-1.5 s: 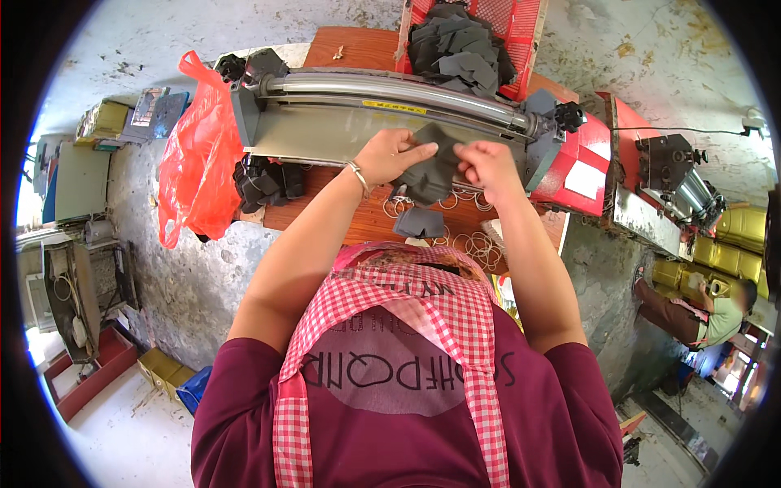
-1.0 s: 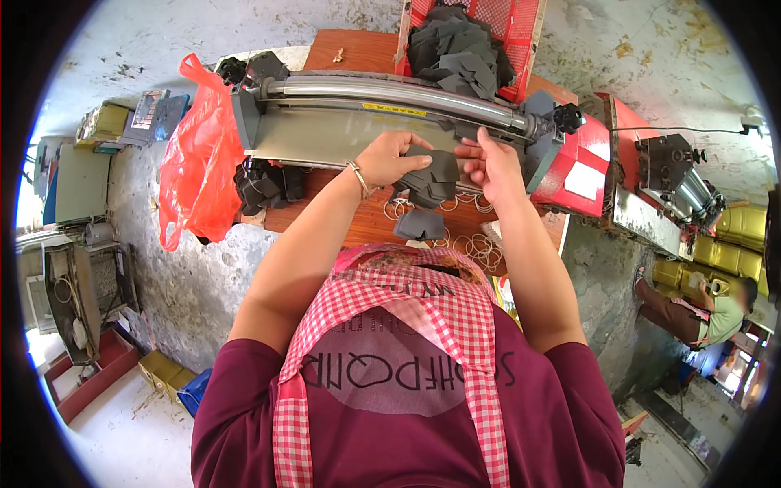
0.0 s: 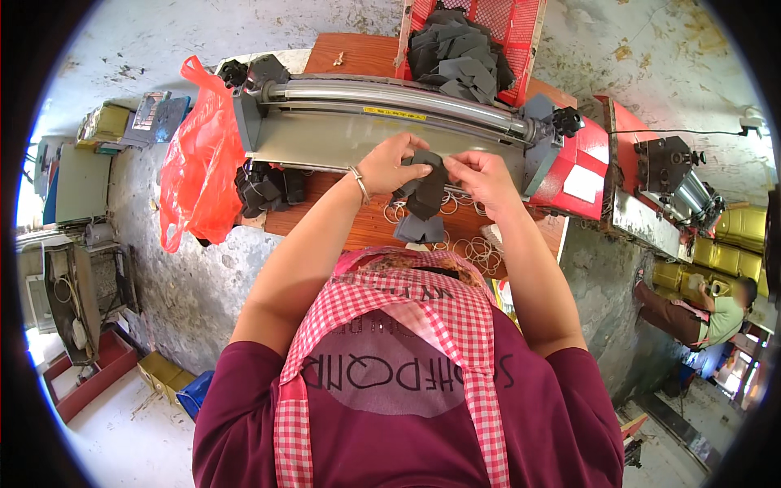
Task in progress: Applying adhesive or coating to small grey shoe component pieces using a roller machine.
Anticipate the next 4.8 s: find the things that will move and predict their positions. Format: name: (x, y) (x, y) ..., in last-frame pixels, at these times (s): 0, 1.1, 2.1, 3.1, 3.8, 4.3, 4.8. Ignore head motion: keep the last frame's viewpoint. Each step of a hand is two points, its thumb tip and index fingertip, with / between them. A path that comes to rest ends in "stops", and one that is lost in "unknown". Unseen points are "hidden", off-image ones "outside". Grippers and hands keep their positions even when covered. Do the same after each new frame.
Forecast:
right hand: (457, 153)/(454, 159) (480, 136)/(470, 148) (472, 139)/(469, 150) (478, 139)/(475, 148) (473, 139)/(468, 145) (467, 142)/(465, 149) (453, 153)/(453, 159)

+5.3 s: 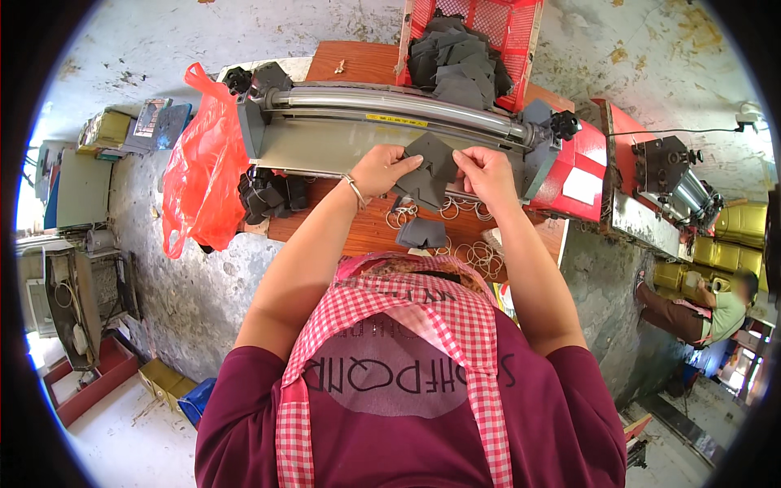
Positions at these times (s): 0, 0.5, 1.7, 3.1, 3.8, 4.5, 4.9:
stack of grey shoe pieces: (425, 178) (422, 181) (434, 163) hidden hidden hidden hidden
left hand: (418, 161)/(414, 171) (418, 159)/(413, 177) (424, 155)/(423, 166) (398, 211)/(388, 202) (429, 245)/(429, 228) stops
right hand: (456, 156)/(455, 165) (469, 145)/(464, 160) (462, 160)/(461, 169) (460, 166)/(453, 175) (467, 82)/(478, 88) (471, 48)/(471, 25) (465, 112)/(497, 112)

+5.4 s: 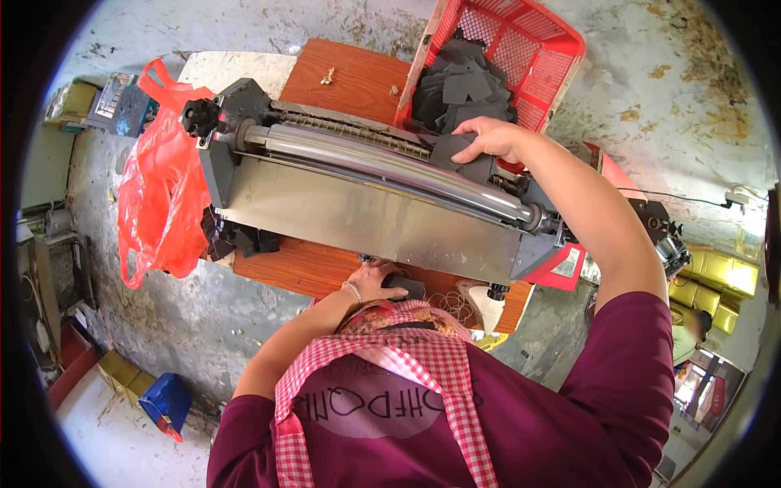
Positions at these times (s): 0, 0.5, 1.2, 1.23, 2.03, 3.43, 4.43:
stack of grey shoe pieces: (405, 288) (405, 288) (405, 288) (405, 288) (422, 252) (411, 248) (410, 239)
loose heap of grey shoe pieces: (461, 94) (462, 102) (463, 98) (467, 101) (483, 118) stops
left hand: (403, 295)/(399, 271) (403, 297)/(397, 270) (402, 296)/(403, 273) (401, 297)/(403, 274) (424, 241)/(417, 232) (420, 236)/(418, 239) (417, 230)/(414, 221)
right hand: (455, 159)/(451, 138) (456, 100)/(453, 50) (464, 89)/(459, 57) (469, 82)/(469, 49) (448, 265)/(457, 241) (473, 214)/(463, 221) (449, 230)/(448, 232)

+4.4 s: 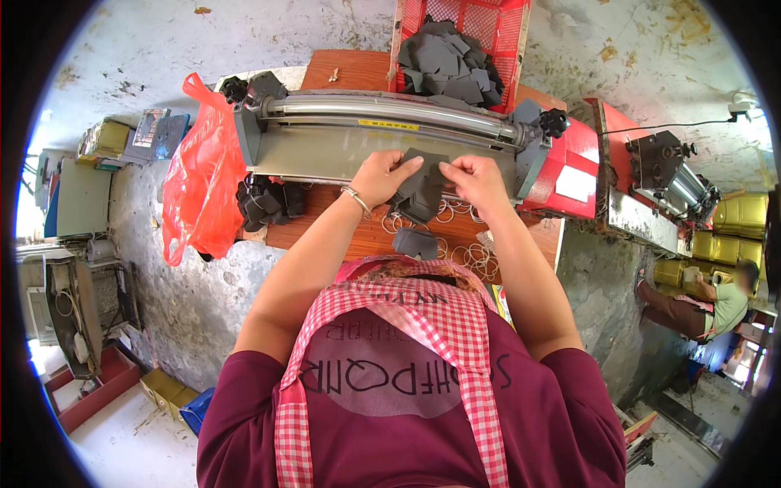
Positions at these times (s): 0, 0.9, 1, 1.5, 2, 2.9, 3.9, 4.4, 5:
right hand: (445, 164)/(447, 170) (463, 149)/(461, 156) (461, 151)/(459, 159) (434, 170)/(436, 172) (454, 154)/(452, 166) (461, 157)/(460, 164) (469, 144)/(463, 150) (451, 152)/(450, 160) (444, 162)/(446, 168)

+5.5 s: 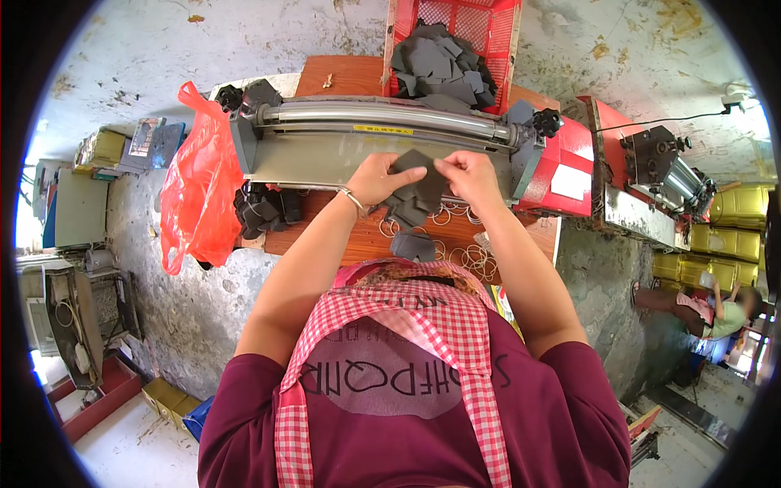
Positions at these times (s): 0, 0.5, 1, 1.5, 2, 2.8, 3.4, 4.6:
stack of grey shoe pieces: (412, 246) (412, 246) (412, 246) (412, 246) (412, 246) (417, 250) (417, 210) (415, 189)
left hand: (416, 173)/(412, 171) (419, 175)/(415, 175) (413, 171)/(408, 172) (412, 176)/(406, 171) (415, 176)/(411, 176) (413, 258)/(414, 234) (415, 192)/(413, 189) (411, 169)/(410, 175)
right hand: (440, 160)/(444, 167) (454, 151)/(454, 160) (453, 148)/(450, 156) (438, 162)/(443, 173) (453, 151)/(452, 163) (460, 197)/(450, 209) (439, 195)/(444, 191) (457, 148)/(455, 158)

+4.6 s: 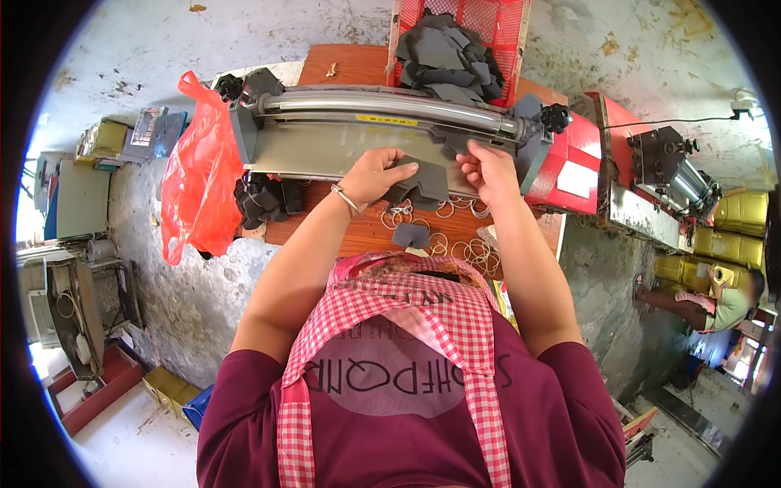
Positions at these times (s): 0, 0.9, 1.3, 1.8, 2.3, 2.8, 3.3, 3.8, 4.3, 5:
right hand: (464, 140)/(462, 151) (442, 150)/(442, 160) (434, 165)/(439, 165) (462, 144)/(461, 153) (457, 145)/(456, 158) (443, 154)/(445, 164) (462, 143)/(461, 155) (470, 140)/(460, 154) (448, 153)/(451, 163) (447, 156)/(448, 162)

